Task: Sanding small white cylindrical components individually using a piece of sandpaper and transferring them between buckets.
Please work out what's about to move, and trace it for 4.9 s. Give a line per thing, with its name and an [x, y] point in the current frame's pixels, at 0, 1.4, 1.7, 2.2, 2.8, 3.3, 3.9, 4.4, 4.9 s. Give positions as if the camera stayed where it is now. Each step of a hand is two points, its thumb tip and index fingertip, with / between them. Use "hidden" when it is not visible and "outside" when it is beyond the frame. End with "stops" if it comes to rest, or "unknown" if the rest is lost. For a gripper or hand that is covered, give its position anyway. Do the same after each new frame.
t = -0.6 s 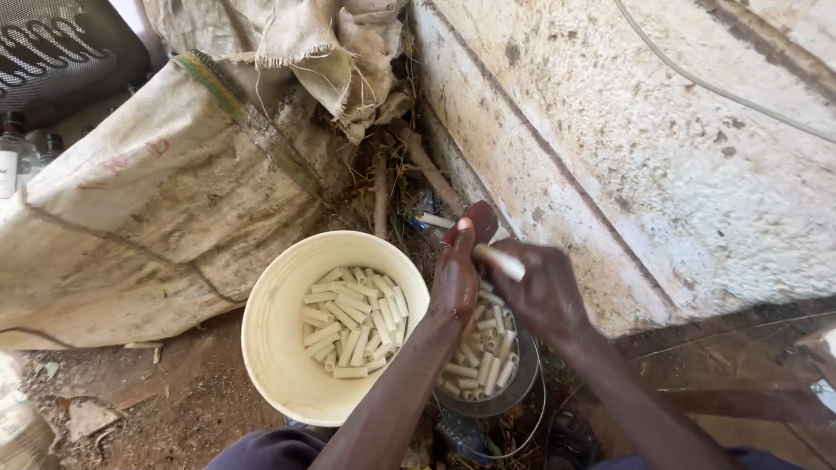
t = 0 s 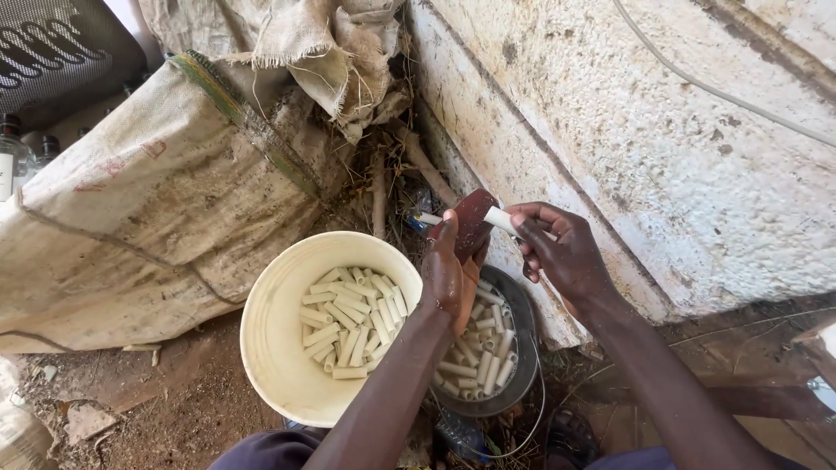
dark red sandpaper piece: [472, 218] [472, 218] [481, 213] [478, 219] [492, 218] [491, 221] [480, 216] [491, 212] [469, 210]
small white tube: [507, 223] [514, 219] [523, 219] [534, 223] [539, 221] [528, 226] [519, 222] [530, 221] [503, 220]
left hand: [442, 221]/[470, 215] [500, 226]/[494, 213] [488, 228]/[483, 221] [484, 231]/[495, 196] [493, 220]/[502, 216] [482, 220]/[484, 232] [478, 213]/[474, 216] [476, 202]/[473, 213] [451, 198]/[451, 210]
right hand: [520, 218]/[509, 217] [512, 228]/[513, 226] [512, 229]/[519, 221] [513, 224]/[525, 208] [518, 232]/[521, 220] [511, 235]/[513, 225] [528, 208]/[512, 223] [518, 227]/[519, 222] [497, 224]/[488, 223]

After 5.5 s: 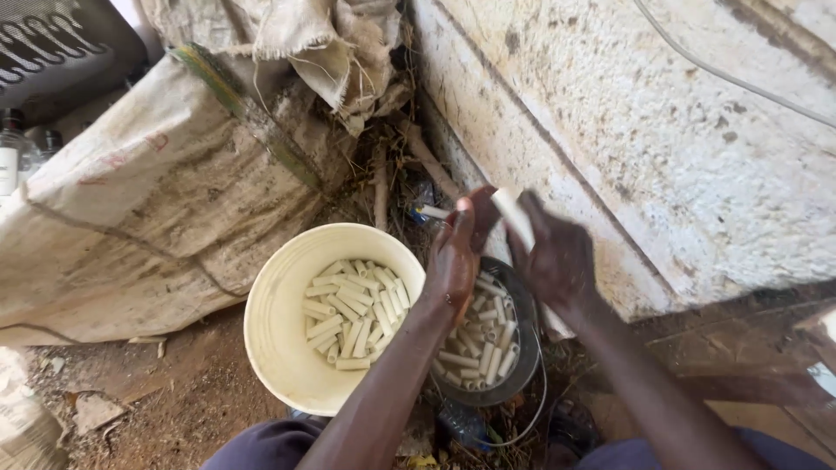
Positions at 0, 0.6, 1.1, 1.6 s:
small white tube: [513, 217] [513, 227] [498, 243] [526, 214]
left hand: [468, 189]/[479, 187] [460, 207]/[464, 215] [457, 205]/[472, 202] [446, 208]/[458, 210]
right hand: [508, 236]/[519, 214] [523, 213]/[507, 236] [494, 244]/[496, 241] [508, 220]/[515, 206]

